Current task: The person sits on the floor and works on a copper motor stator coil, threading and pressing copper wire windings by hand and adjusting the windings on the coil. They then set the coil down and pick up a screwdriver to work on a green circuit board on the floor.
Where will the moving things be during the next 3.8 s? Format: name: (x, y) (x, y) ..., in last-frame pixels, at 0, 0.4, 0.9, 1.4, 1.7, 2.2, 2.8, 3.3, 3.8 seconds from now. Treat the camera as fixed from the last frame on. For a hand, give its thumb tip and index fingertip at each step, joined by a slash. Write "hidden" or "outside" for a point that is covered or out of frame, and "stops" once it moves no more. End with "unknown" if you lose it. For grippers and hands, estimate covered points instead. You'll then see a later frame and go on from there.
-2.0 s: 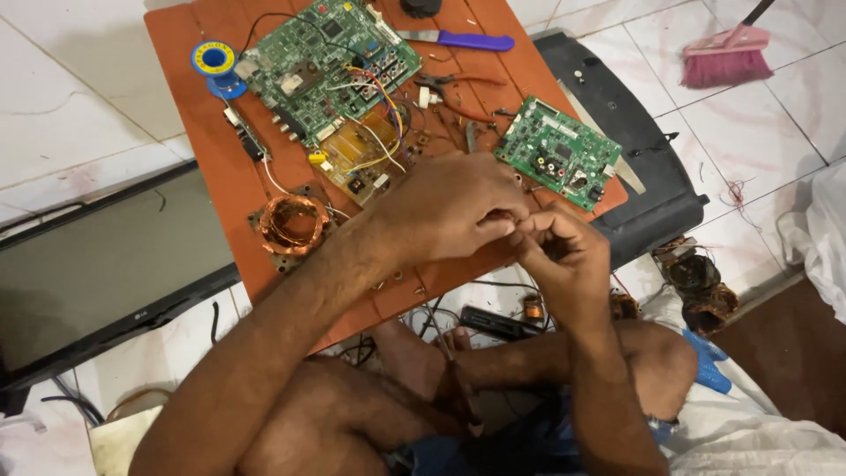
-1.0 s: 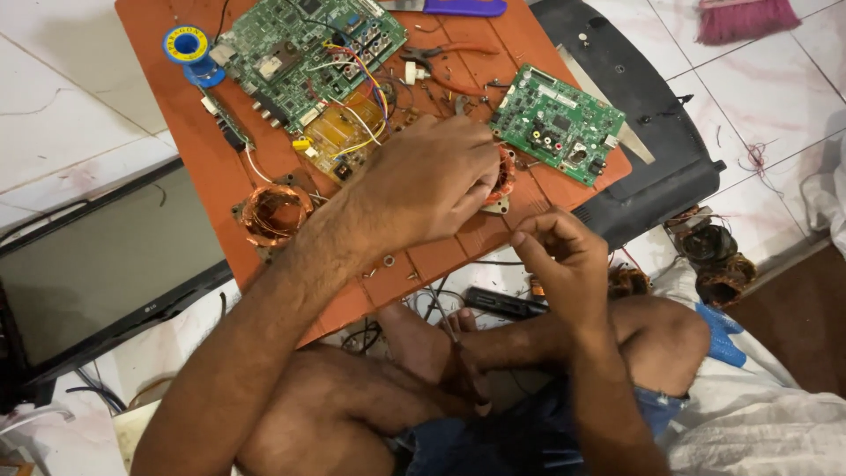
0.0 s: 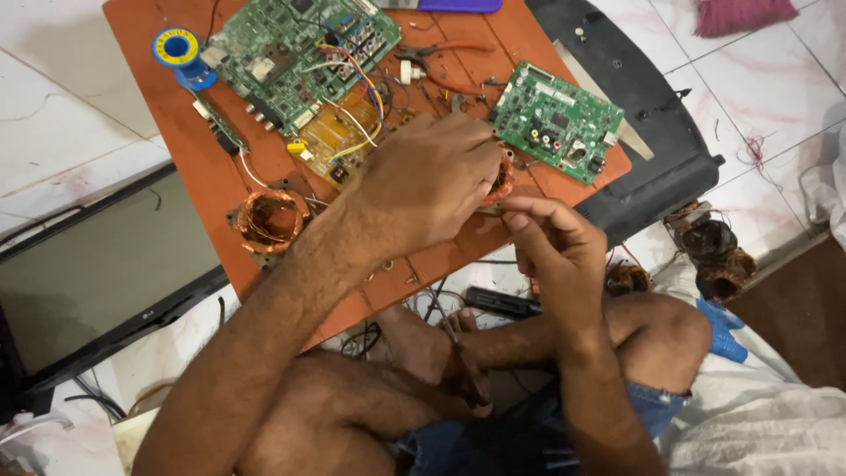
left hand: (488, 184)/(478, 179) (481, 187)/(469, 182) (469, 152)/(460, 168) (473, 166)/(462, 170) (466, 155)/(458, 171) (470, 167)/(453, 176) (466, 174)/(456, 185) (452, 150)/(443, 159) (435, 142)/(425, 146)
right hand: (515, 220)/(510, 204) (498, 205)/(502, 196) (530, 197)/(530, 190) (512, 193)/(517, 182) (517, 193)/(518, 185) (509, 190)/(507, 183) (497, 193)/(495, 182) (486, 179)/(488, 174) (472, 149)/(462, 138)

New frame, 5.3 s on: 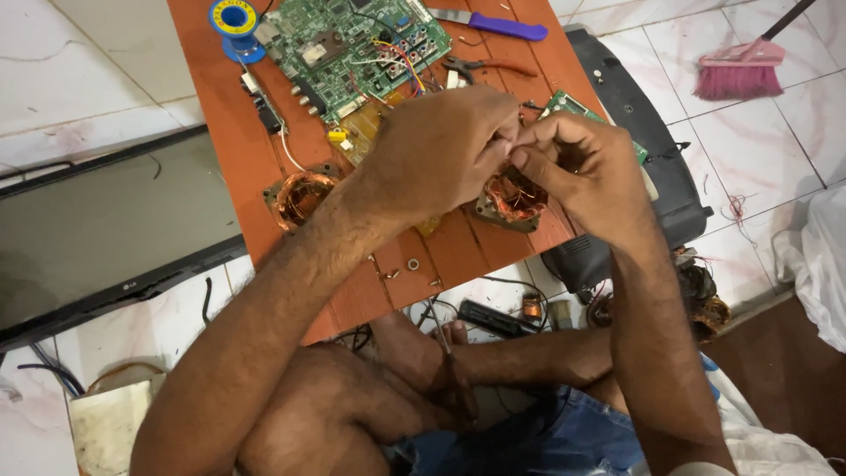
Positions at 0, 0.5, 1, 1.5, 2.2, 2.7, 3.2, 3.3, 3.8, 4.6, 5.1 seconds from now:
left hand: (503, 139)/(489, 149) (491, 168)/(477, 171) (490, 169)/(473, 172) (508, 191)/(482, 167) (523, 226)/(524, 177) (497, 225)/(510, 170) (493, 184)/(489, 172) (498, 180)/(494, 176) (503, 168)/(496, 181) (490, 170)/(496, 170) (489, 171)/(493, 177)
right hand: (517, 163)/(523, 160) (532, 157)/(531, 153) (535, 167)/(530, 159) (539, 169)/(538, 162) (556, 170)/(554, 165) (561, 186)/(558, 181) (561, 198)/(555, 181) (559, 194)/(557, 184) (556, 191)/(554, 185) (548, 188)/(548, 181) (540, 185)/(541, 172)

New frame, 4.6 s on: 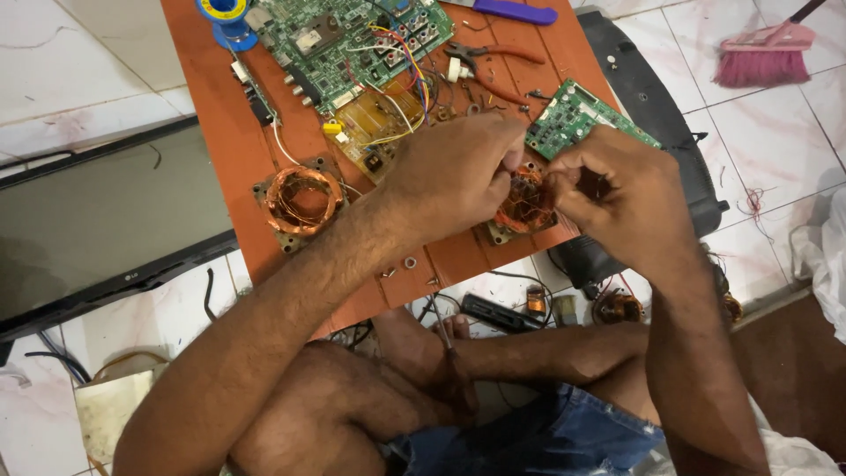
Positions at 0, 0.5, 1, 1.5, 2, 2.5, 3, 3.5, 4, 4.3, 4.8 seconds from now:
left hand: (494, 164)/(501, 164) (494, 164)/(497, 171) (507, 160)/(504, 164) (527, 202)/(510, 175) (512, 170)/(514, 163) (506, 141)/(504, 141) (501, 118)/(490, 122) (520, 157)/(522, 158) (525, 166)/(519, 167) (535, 185)/(512, 181) (535, 185)/(511, 187)
right hand: (555, 183)/(555, 176) (547, 180)/(548, 167) (543, 180)/(545, 172) (552, 180)/(551, 165) (556, 176)/(561, 170) (551, 172)/(555, 174) (526, 167)/(517, 144) (561, 167)/(559, 162) (573, 165)/(576, 158) (573, 157)/(574, 151) (580, 146)/(577, 144)

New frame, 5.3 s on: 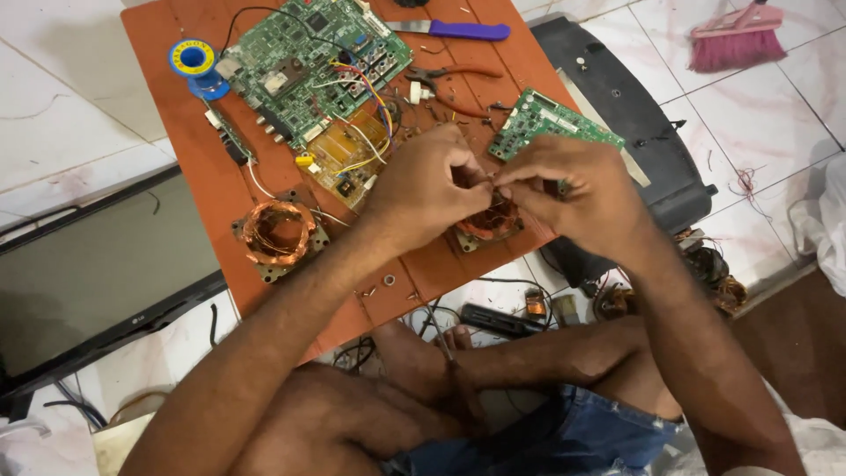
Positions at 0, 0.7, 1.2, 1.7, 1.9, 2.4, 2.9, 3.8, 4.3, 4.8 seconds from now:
left hand: (489, 193)/(471, 195) (475, 192)/(471, 184) (475, 191)/(463, 190) (464, 194)/(463, 186) (472, 194)/(466, 184) (469, 188)/(462, 190) (481, 187)/(471, 181) (425, 147)/(416, 142) (426, 172)/(416, 159) (437, 189)/(423, 177)
right hand: (507, 188)/(496, 180) (512, 189)/(506, 185) (503, 189)/(492, 181) (508, 189)/(489, 170) (509, 188)/(496, 173) (503, 184)/(502, 172) (508, 184)/(504, 167) (472, 187)/(467, 172) (453, 181)/(441, 174) (459, 181)/(452, 177)

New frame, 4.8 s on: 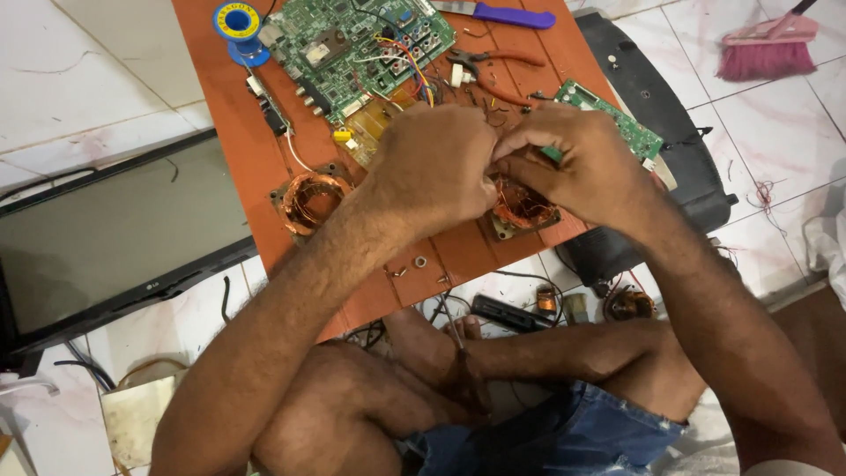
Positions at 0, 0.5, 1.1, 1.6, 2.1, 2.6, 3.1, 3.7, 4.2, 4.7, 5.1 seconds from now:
copper-wound motor stator coil: (525, 201) (525, 201) (527, 203) (528, 202) (528, 200) (529, 201) (526, 201) (544, 202) stops
left hand: (481, 175)/(467, 162) (475, 180)/(483, 168) (504, 187)/(494, 173) (506, 185)/(492, 172) (509, 186)/(492, 176) (497, 177)/(487, 179) (493, 172)/(489, 172) (500, 183)/(498, 179) (511, 183)/(518, 163) (517, 185)/(510, 156) (507, 194)/(506, 188)
right hand: (508, 168)/(502, 162) (538, 166)/(530, 160) (552, 166)/(545, 163) (554, 171)/(545, 159) (561, 171)/(546, 161) (556, 169)/(551, 161) (551, 173)/(541, 167) (551, 174)/(538, 168) (554, 175)/(542, 170) (557, 176)/(547, 169) (556, 171)/(546, 163)

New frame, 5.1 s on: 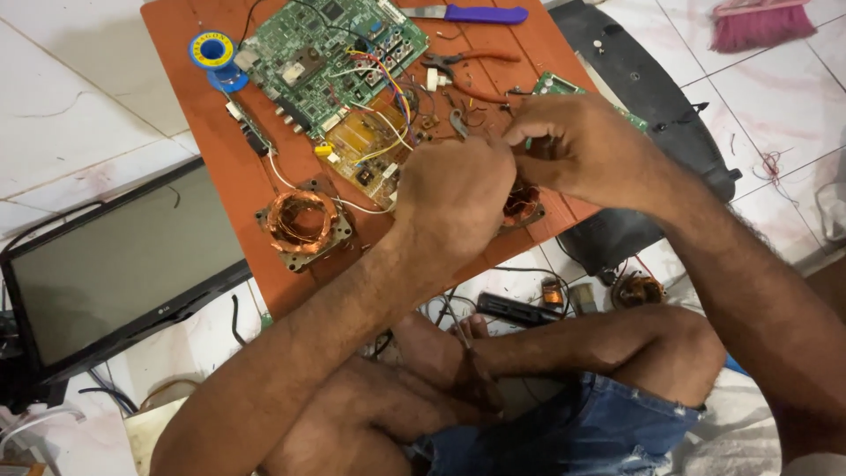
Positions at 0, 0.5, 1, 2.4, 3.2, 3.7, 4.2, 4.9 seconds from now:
left hand: (479, 194)/(478, 188) (469, 167)/(466, 181) (467, 167)/(469, 180) (473, 168)/(472, 183) (468, 170)/(468, 175) (470, 163)/(477, 178) (472, 160)/(473, 179) (461, 183)/(457, 177)
right hand: (522, 168)/(511, 161) (522, 161)/(507, 152) (520, 163)/(506, 152) (517, 161)/(513, 162) (512, 173)/(502, 164) (510, 168)/(489, 158) (507, 165)/(493, 158) (501, 168)/(492, 158)

